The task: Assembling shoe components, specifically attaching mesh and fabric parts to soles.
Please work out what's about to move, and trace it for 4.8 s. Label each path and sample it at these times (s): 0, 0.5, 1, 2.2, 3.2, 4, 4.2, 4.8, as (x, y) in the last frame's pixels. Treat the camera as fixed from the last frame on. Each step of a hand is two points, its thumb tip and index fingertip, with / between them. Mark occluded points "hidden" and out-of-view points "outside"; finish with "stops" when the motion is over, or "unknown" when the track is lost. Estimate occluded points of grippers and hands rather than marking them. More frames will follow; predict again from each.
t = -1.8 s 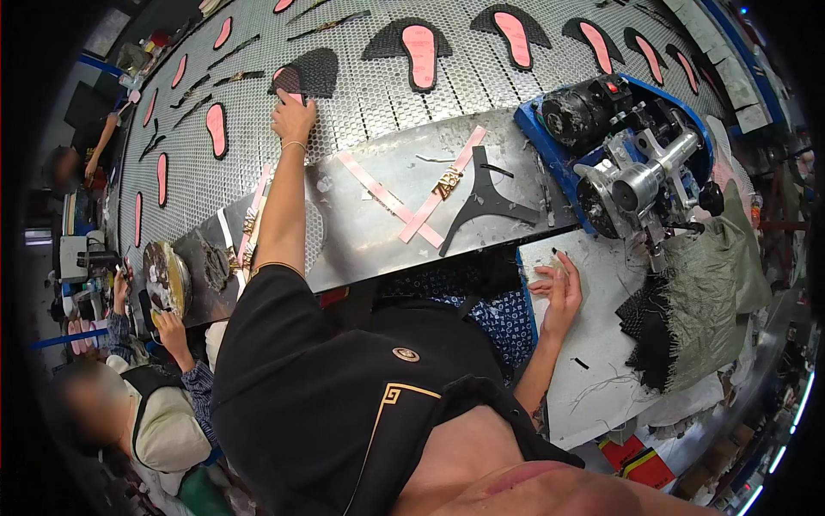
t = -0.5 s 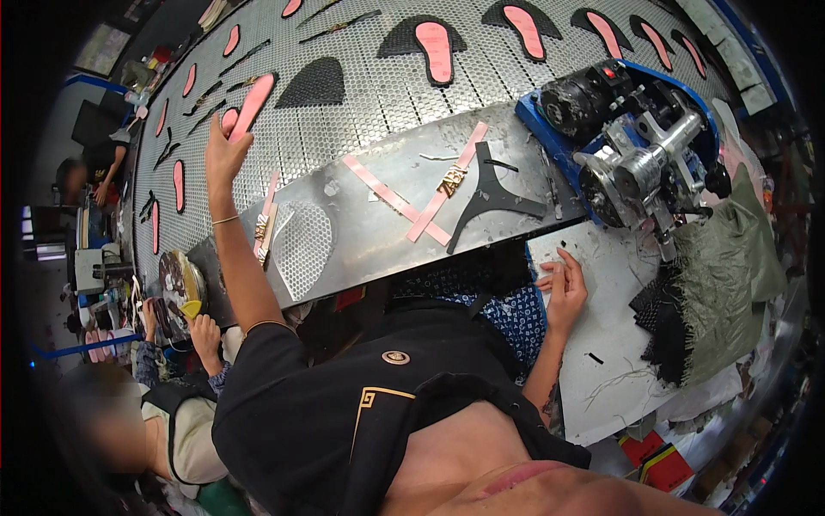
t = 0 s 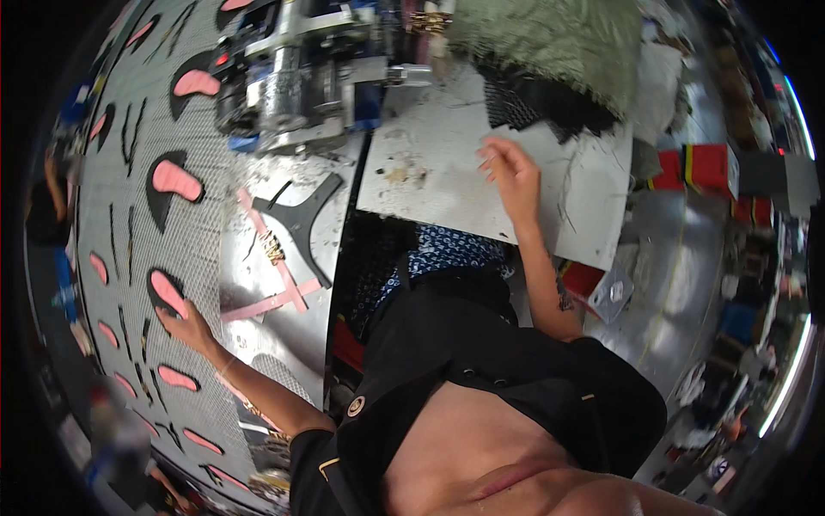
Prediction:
black mesh shoe upper: hidden (535, 99) (471, 181) (373, 213) (273, 241) (301, 305) (289, 305) (165, 456)
left hand: (183, 300)/(157, 307) (219, 267)/(184, 256) (331, 247)/(318, 216) (307, 180)/(361, 180) (322, 240)/(375, 226) (314, 295)/(289, 280) (306, 297)/(279, 281) (152, 428)/(136, 447)
right hand: (491, 155)/(486, 140) (548, 107)/(551, 112) (479, 201)/(490, 211) (464, 195)/(473, 221) (393, 181)/(385, 189) (421, 230)/(344, 224) (407, 222)/(339, 218) (377, 199)/(362, 201)

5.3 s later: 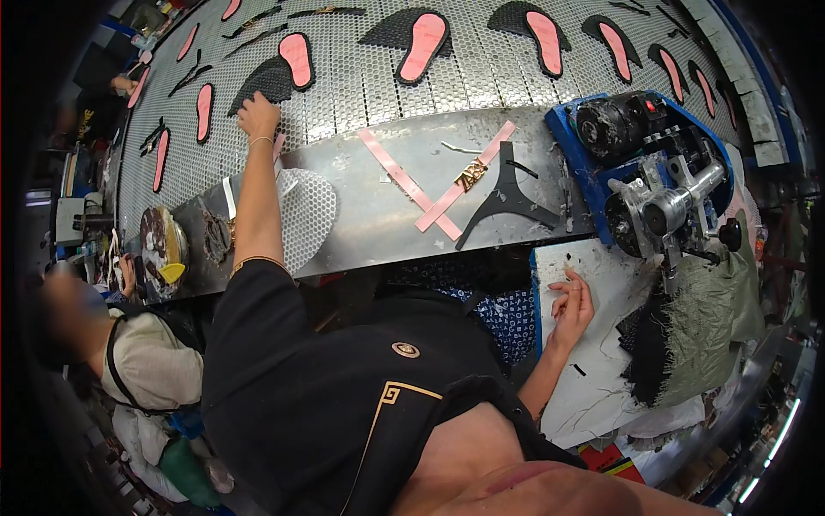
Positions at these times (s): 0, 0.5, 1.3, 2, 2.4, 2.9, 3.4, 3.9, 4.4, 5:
pink insole with black edge: (297, 61) (339, 36) (291, 39) (370, 77) stops
black mesh shoe upper: (264, 83) (305, 62) stops
black mesh shoe upper: hidden hidden hidden hidden (653, 347) (649, 341) (643, 326) (589, 313) (605, 322) (576, 238)
left hand: (267, 106)/(257, 96) (350, 69)/(343, 57) (300, 69)/(252, 62) (431, 91)/(421, 46) (509, 162)/(522, 124) (534, 250)/(570, 239) (546, 290)/(576, 272) (568, 279)/(583, 276) (630, 262)/(621, 302) (547, 223)/(544, 241)
right hand: (577, 283)/(567, 272) (573, 288)/(565, 278) (569, 288)/(563, 279) (630, 362)/(648, 366) (642, 368)/(656, 365) (652, 346)/(662, 360) (634, 330)/(631, 342) (596, 339)/(622, 321) (616, 368)/(612, 356) (618, 270)/(605, 276)

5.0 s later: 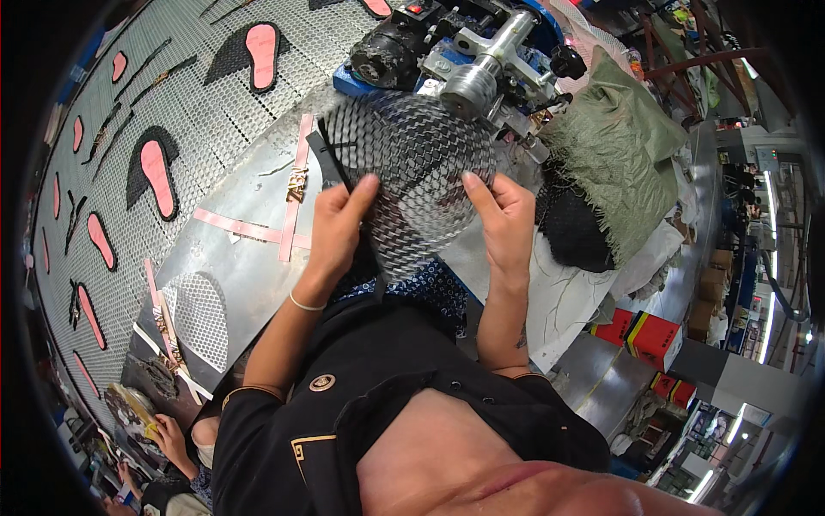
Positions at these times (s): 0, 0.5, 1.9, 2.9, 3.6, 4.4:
pink insole with black edge: (101, 240) (101, 240) (101, 240) (101, 240) (109, 202) (105, 162)
black mesh shoe upper: (410, 174) (397, 167) (266, 185) (95, 222) (107, 214) (111, 179)
left hand: (370, 182)/(383, 197) (424, 201)/(459, 236) (276, 200)/(283, 170) (99, 241)/(103, 242) (117, 205)/(102, 215) (109, 178)/(103, 194)
right hand: (468, 176)/(461, 189) (525, 207)/(514, 204) (466, 201)/(439, 187) (438, 208)/(424, 205) stops

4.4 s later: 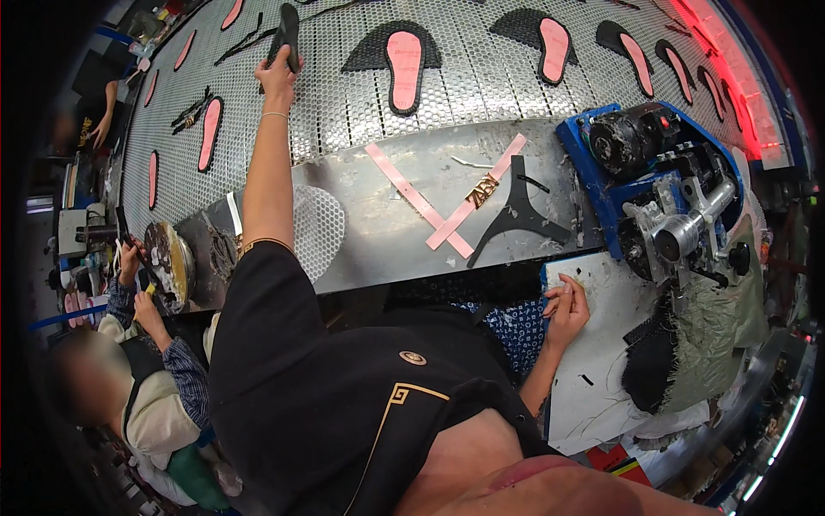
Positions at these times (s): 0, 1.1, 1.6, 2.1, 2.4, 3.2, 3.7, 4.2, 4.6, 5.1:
pink insole with black edge: (289, 36) (350, 33) (344, 43) (281, 31) (312, 71) (382, 74) stops
black mesh shoe upper: (276, 54) (343, 54) stops
black mesh shoe upper: hidden hidden hidden hidden hidden (650, 352) (658, 374) (616, 336) (613, 341) (617, 304)
left hand: (277, 52)/(259, 62) (317, 47)/(338, 44) (337, 69)/(309, 49) (297, 60)/(252, 52) (328, 93)/(286, 76) (537, 222)/(568, 189) (548, 274)/(576, 263) (614, 331)/(622, 313) (637, 304)/(622, 320) (624, 238)/(616, 271)

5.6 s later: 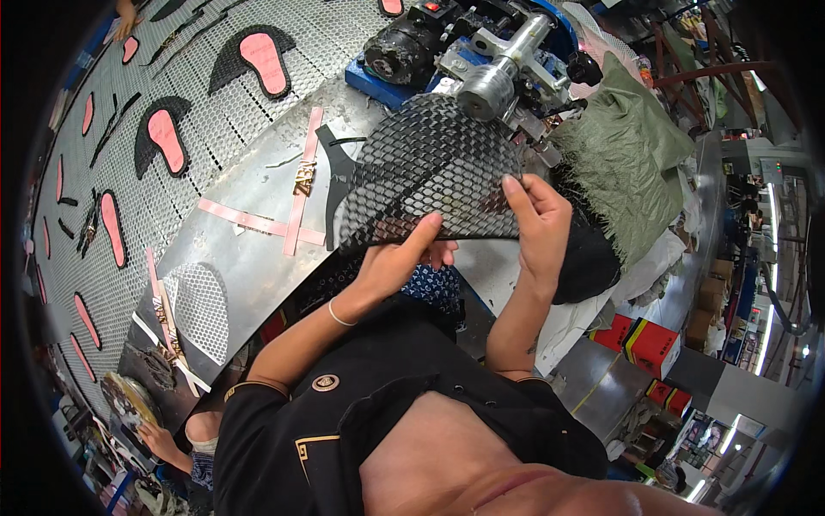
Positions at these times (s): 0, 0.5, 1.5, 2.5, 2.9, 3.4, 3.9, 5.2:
pink insole with black edge: (112, 228) (112, 228) (112, 228) (124, 195) (130, 195) (139, 206) (144, 175) (158, 168)
black mesh shoe upper: (432, 174) (383, 157) (346, 165) (127, 178) (126, 170) (155, 138) stops
left hand: (434, 214)/(447, 246) (400, 180)/(446, 191) (326, 216)/(337, 184) (133, 206)/(111, 214) (140, 212)/(126, 219) (145, 221)/(133, 229) (149, 192)/(131, 195) (164, 159)/(138, 151)
right hand: (508, 180)/(499, 186) (514, 205)/(489, 205) (462, 207)/(433, 183) (459, 202)/(453, 186) (463, 197)/(457, 185) (462, 198)/(456, 184) (462, 200)/(455, 185) (581, 256)/(614, 262)

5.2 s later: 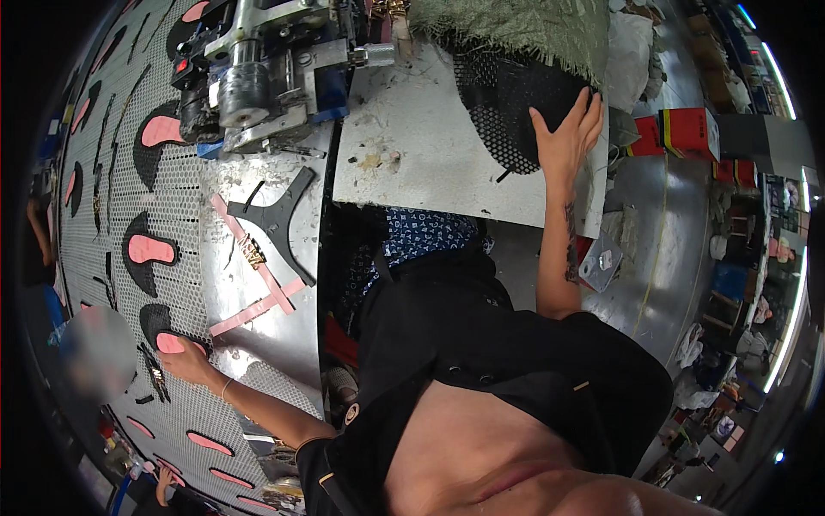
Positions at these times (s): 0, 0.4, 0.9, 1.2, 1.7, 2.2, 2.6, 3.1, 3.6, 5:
black mesh shoe upper: (548, 110) (553, 103) (385, 221) (385, 192) (364, 184) (305, 199) (279, 209) (303, 273) (283, 261) (182, 387)
left hand: (175, 337)/(157, 351) (197, 298)/(169, 288) (356, 207)/(360, 193) (324, 176)/(335, 196) (277, 160)/(320, 169) (322, 234)/(355, 239) (312, 222)/(369, 208) (289, 286)/(249, 273) (291, 295)/(255, 282) (217, 428)/(216, 449)
right hand: (538, 109)/(577, 91) (565, 104)/(585, 89) (402, 220)/(376, 210) (459, 189)/(428, 183) (427, 161)/(418, 176) (340, 156)/(350, 160) (358, 151)/(356, 148) (341, 285)/(292, 245) (327, 268)/(299, 237) (333, 220)/(321, 210)

